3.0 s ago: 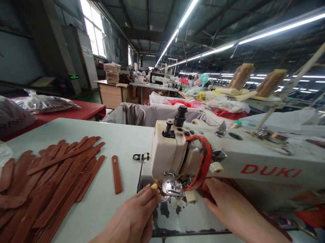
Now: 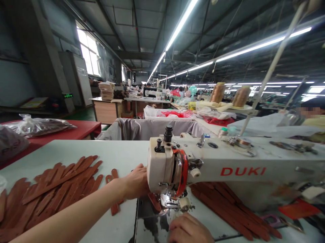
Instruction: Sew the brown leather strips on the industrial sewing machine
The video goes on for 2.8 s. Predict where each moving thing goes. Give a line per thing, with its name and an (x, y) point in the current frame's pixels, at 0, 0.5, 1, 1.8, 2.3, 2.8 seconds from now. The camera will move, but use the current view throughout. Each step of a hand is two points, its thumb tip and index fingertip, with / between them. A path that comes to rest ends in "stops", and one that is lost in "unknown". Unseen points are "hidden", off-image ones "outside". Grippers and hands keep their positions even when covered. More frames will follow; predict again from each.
brown leather strip: hidden (160, 229) (160, 224) (160, 218) (158, 214) (156, 207)

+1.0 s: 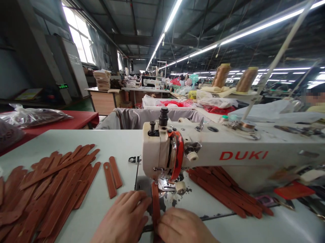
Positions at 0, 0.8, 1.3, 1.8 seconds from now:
brown leather strip: (156, 206) (156, 200) (155, 197) (152, 190)
left hand: (141, 212)/(152, 204) (152, 207)/(164, 193) (153, 210)/(165, 194) (142, 200)/(153, 190)
right hand: (160, 235)/(159, 239) (160, 214)/(157, 219) unknown

